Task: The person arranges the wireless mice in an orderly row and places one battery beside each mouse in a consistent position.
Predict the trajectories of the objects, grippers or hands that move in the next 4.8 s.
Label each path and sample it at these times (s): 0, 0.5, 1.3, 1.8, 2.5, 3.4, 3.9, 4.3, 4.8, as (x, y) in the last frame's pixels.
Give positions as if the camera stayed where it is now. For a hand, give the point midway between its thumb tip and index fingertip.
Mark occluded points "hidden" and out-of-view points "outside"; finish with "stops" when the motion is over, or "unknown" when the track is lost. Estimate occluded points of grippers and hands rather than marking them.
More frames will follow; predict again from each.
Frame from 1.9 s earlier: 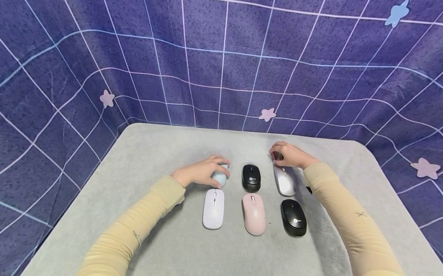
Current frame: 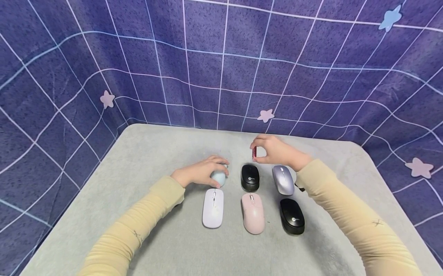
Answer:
red battery: (254, 153) (245, 160) (236, 171) (234, 173) stops
right hand: (247, 155) (237, 162) (229, 173) (227, 176) (226, 177) (232, 169) (245, 157) (255, 153) (266, 152)

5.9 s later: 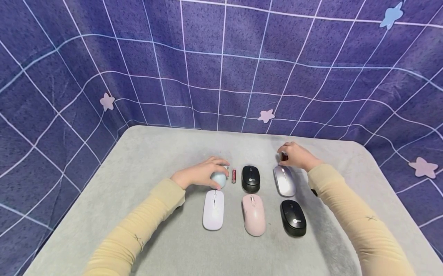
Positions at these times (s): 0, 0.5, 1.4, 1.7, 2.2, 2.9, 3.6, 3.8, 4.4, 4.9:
olive-gold battery: (282, 157) (281, 158) (281, 158) (282, 157) (282, 153) (281, 149) (275, 155) (274, 156) (272, 168) (268, 175)
right hand: (275, 158) (274, 159) (274, 161) (274, 160) (276, 156) (273, 152) (268, 157) (267, 160) (265, 171) (262, 179)

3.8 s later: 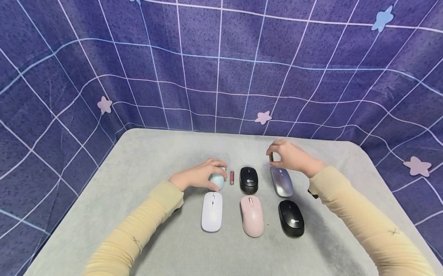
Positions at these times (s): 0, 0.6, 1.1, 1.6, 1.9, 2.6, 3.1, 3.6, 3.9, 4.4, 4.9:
olive-gold battery: (271, 157) (269, 168) (266, 176) (264, 179) stops
right hand: (264, 160) (262, 171) (260, 180) (257, 183) (257, 183) (257, 184) (258, 180) (263, 173) (268, 167) (276, 161) (277, 161)

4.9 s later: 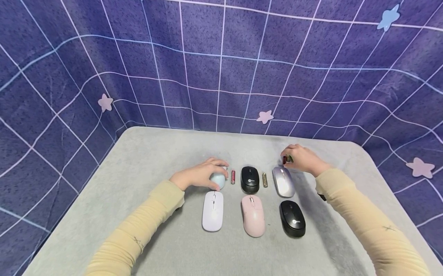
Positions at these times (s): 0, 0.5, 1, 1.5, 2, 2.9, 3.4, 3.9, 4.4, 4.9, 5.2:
dark red and black battery: (284, 159) (285, 160) (284, 160) (284, 160) (285, 159) (291, 158) (295, 162) (295, 168) (297, 175) stops
right hand: (278, 161) (278, 161) (278, 163) (278, 163) (278, 162) (284, 160) (288, 164) (288, 170) (290, 177) (290, 180) (290, 181)

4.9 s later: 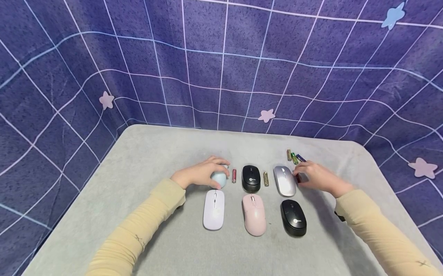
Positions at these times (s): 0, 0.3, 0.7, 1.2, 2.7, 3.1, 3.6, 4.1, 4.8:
right hand: (291, 180) (291, 180) (291, 180) (291, 180) (286, 158) stops

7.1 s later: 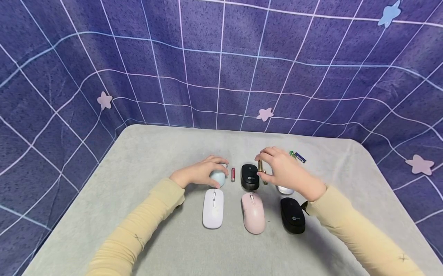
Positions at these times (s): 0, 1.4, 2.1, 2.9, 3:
copper-gold battery: (260, 166) (235, 197) (231, 206) stops
right hand: (253, 167) (227, 198) (224, 205) stops

